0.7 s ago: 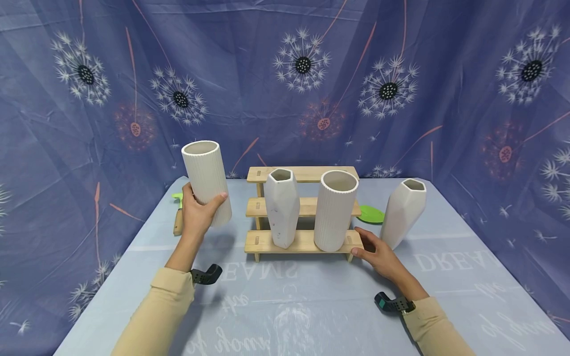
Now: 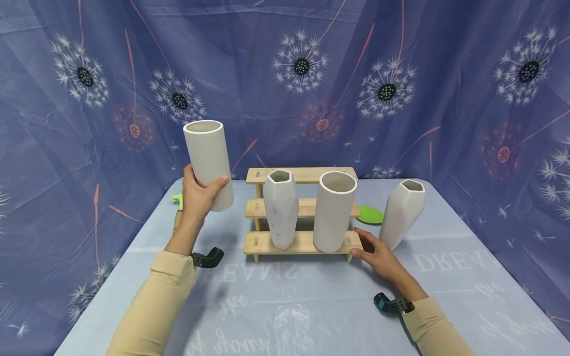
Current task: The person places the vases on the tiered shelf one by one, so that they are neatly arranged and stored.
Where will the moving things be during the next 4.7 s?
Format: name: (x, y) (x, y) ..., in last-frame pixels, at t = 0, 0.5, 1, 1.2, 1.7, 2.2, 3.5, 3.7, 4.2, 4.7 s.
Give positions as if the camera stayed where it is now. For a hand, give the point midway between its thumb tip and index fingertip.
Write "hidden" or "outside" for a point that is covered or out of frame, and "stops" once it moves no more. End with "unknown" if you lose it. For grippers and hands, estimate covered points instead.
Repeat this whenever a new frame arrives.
white ribbed cylindrical vase: (209, 164) (214, 154) (220, 144) (222, 140) (232, 134) (246, 131) (267, 134) (270, 136) (273, 137) (275, 138)
left hand: (212, 168) (216, 159) (222, 149) (224, 145) (234, 140) (248, 136) (269, 140) (271, 140) (273, 143) (275, 144)

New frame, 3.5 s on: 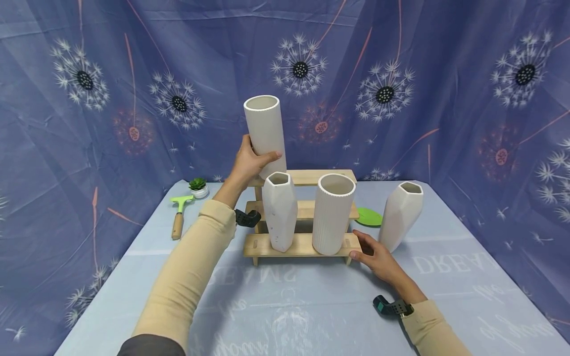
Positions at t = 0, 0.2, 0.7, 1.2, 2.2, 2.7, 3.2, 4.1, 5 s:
left hand: (268, 142) (270, 143) (272, 145) (274, 146) (271, 154) (256, 166) (243, 193) (243, 236) (249, 243)

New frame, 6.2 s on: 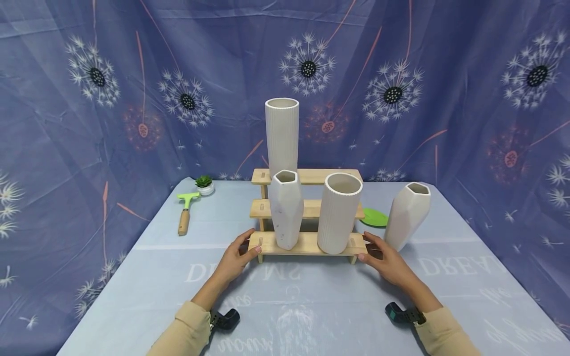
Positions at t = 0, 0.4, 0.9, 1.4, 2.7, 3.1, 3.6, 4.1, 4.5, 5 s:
white faceted vase: (406, 218) (406, 218) (406, 218) (406, 218) (406, 215) (406, 215) (406, 215) (407, 211) (404, 199) (400, 180)
right hand: (364, 246) (374, 249) (396, 253) (412, 247) (407, 233) (405, 231) (405, 231) (404, 227) (401, 215) (396, 197)

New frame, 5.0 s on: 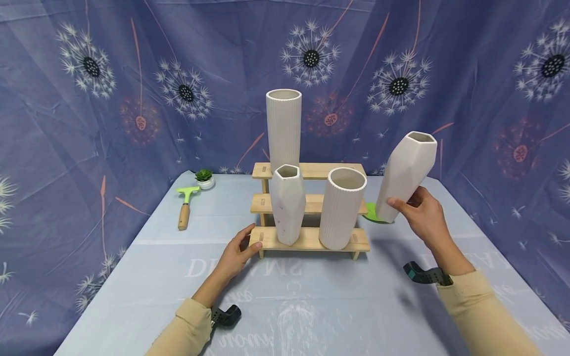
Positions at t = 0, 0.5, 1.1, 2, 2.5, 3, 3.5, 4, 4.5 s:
white faceted vase: (405, 176) (397, 156) (382, 137) (357, 127) (349, 128) (345, 129) stops
right hand: (401, 193) (392, 173) (375, 156) (353, 145) (346, 143) (341, 145) (342, 146) (346, 147) (362, 152)

